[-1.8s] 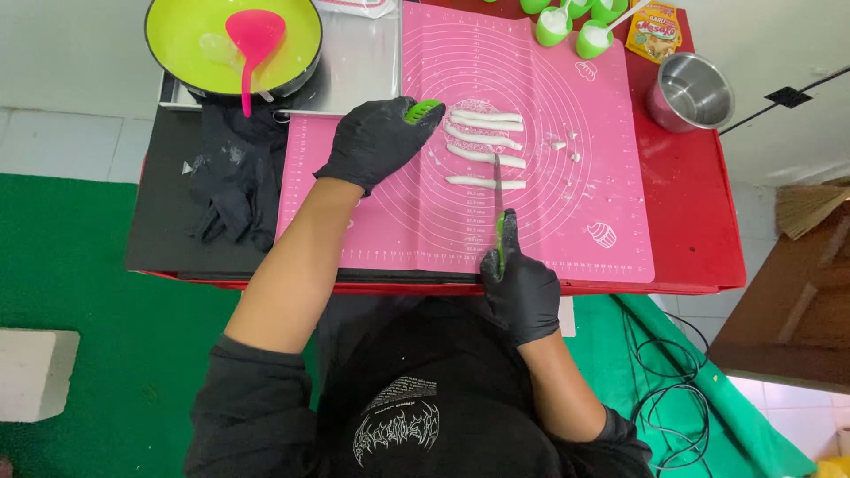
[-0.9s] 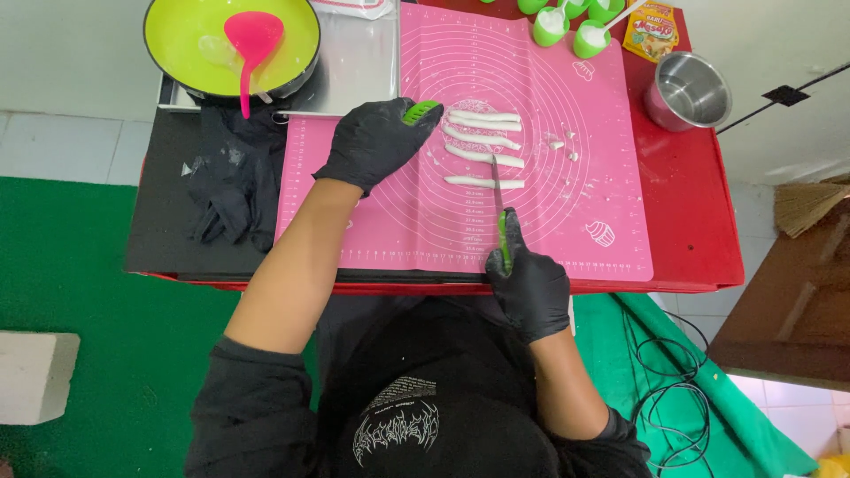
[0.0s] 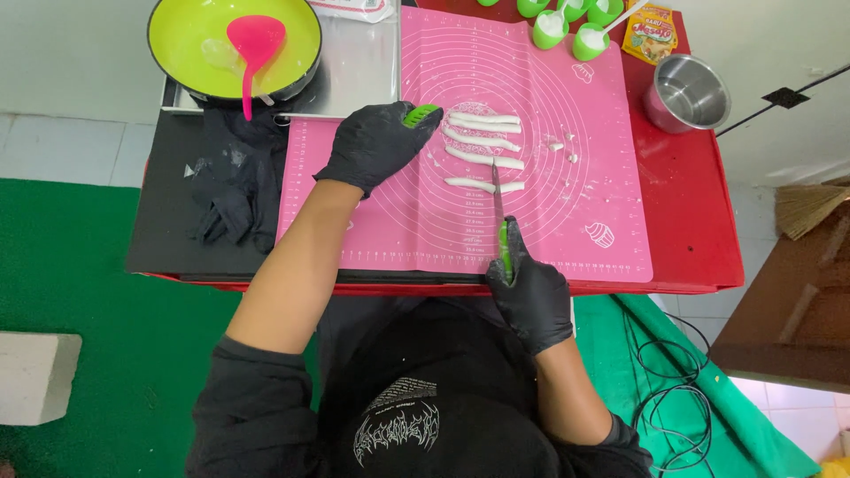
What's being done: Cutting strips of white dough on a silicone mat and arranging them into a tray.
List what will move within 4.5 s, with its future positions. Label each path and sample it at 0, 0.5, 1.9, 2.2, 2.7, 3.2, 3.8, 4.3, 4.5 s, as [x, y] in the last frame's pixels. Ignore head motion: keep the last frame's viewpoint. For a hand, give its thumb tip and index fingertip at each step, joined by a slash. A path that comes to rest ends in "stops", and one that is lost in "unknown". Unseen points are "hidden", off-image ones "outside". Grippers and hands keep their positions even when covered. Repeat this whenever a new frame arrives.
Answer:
green-handled knife: [501, 220] [503, 232] [483, 213] [467, 213] stops
right hand: [486, 268]/[510, 261] [484, 290]/[515, 287] [471, 263]/[488, 248] [451, 262]/[475, 250] [444, 264]/[467, 255] stops

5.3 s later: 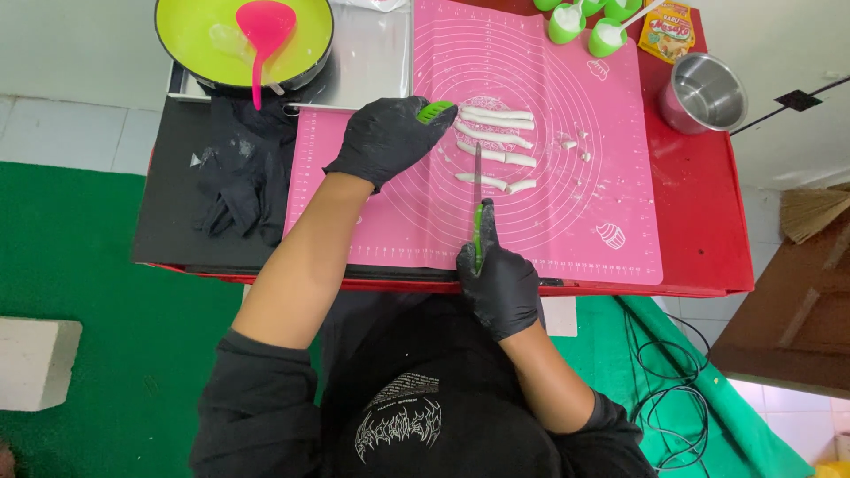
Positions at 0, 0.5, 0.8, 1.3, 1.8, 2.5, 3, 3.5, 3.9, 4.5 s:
green-handled knife: [478, 202] [475, 201] [475, 201] [473, 199] [473, 198] [474, 200] [469, 205] [501, 201] [619, 178] [588, 179]
small white dough end piece: hidden hidden hidden [462, 176] [462, 176] [462, 176] [451, 181] [476, 186] [498, 190] [498, 190]
small white dough end piece: hidden hidden hidden [463, 146] [463, 146] [463, 146] [447, 150] [471, 159] [491, 166] [491, 166]
right hand: [450, 262]/[478, 252] [446, 270]/[478, 253] [444, 274]/[480, 254] [446, 257]/[472, 249] [447, 261]/[477, 219] [456, 247]/[477, 218] [451, 258]/[474, 224] [493, 245]/[507, 208] [591, 213]/[617, 181] [544, 199]/[550, 167]

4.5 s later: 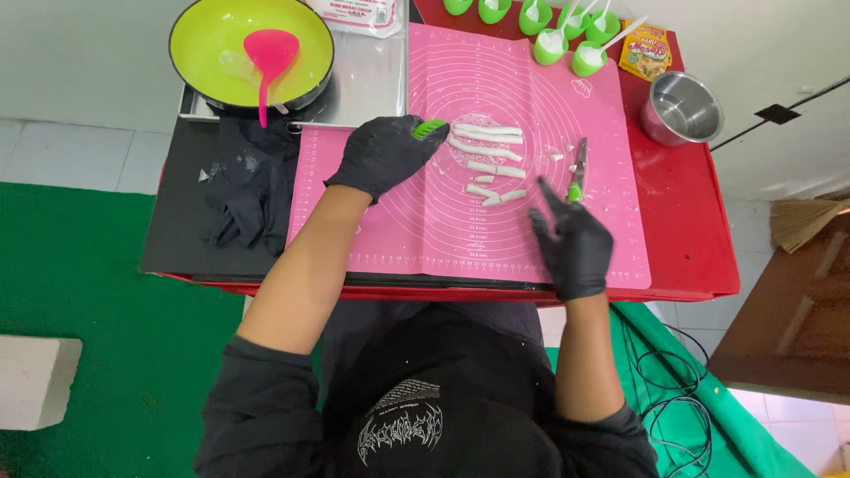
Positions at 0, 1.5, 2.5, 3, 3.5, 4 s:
right hand: [535, 209]/[540, 179] [570, 164]/[577, 160] [488, 180]/[487, 174] [480, 179]/[484, 174] [472, 176]/[473, 170] [443, 169]/[443, 161]

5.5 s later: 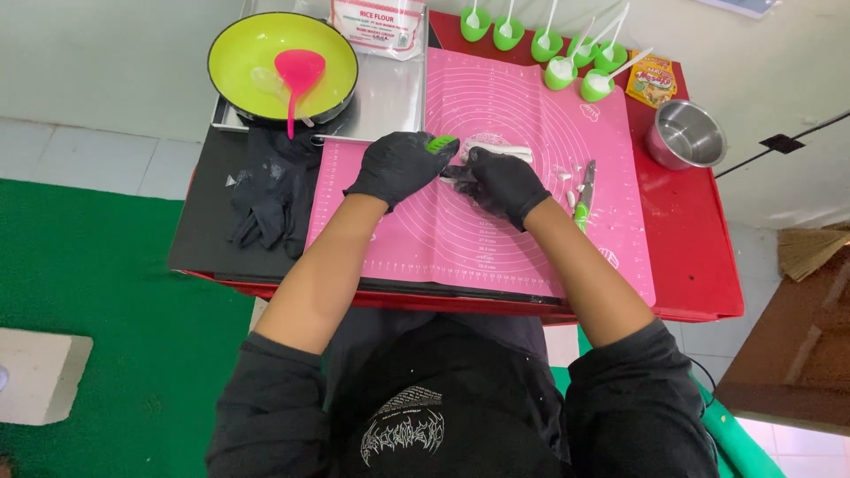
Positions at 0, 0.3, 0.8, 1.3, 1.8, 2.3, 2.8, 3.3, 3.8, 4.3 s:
green-handled knife: [583, 206] [583, 206] [583, 206] [583, 206] [583, 206] [583, 206] [585, 205] [608, 194] [551, 191] [534, 198]
small white dough end piece: hidden hidden [568, 135] [576, 169] [574, 173] [572, 173] [572, 173] [572, 173] hidden hidden
left hand: [455, 143]/[434, 155] [456, 150]/[435, 165] [461, 152]/[435, 165] [460, 143]/[437, 154] [453, 141]/[432, 153] [452, 141]/[432, 154] [449, 137]/[440, 122] [449, 147]/[445, 131] stops
right hand: [456, 188]/[471, 170] [453, 188]/[470, 173] [565, 141]/[565, 128] [573, 178]/[581, 171] [581, 175]/[586, 171] [595, 164]/[601, 164] [561, 224]/[587, 197] [594, 215]/[610, 194] [550, 210]/[556, 186] [524, 223]/[537, 211]

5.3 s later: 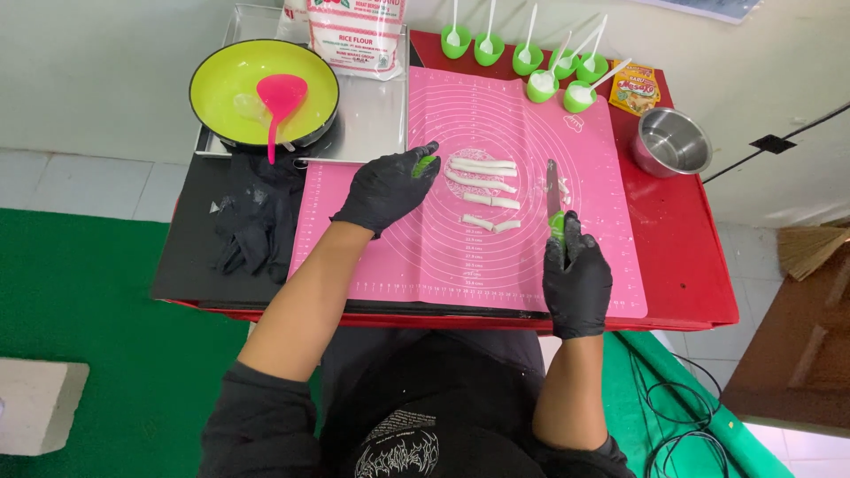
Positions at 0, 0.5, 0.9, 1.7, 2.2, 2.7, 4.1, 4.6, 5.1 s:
green-handled knife: [555, 214] [528, 209] [508, 208] [505, 204] [505, 205] [505, 204] [515, 192] stops
right hand: [556, 238]/[572, 218] [529, 230]/[540, 207] [505, 231]/[518, 221] [504, 229]/[516, 217] [505, 230]/[517, 211] [508, 229]/[518, 206] [517, 210]/[524, 188] stops

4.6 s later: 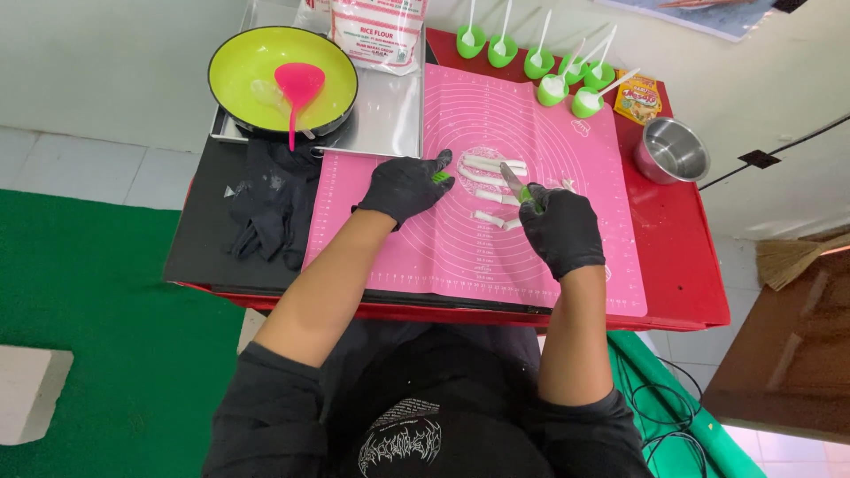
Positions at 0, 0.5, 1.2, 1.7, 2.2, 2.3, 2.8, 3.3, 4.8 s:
green-handled knife: [522, 193] [522, 194] [527, 191] [523, 183] [529, 184] [528, 182] [526, 179] [503, 187] [483, 197]
right hand: [526, 206]/[533, 190] [526, 208]/[533, 194] [529, 199]/[535, 189] [527, 196]/[533, 185] [530, 188]/[533, 184] [530, 189]/[533, 183] [528, 188]/[532, 181] [510, 205]/[515, 184] [487, 216]/[493, 201]

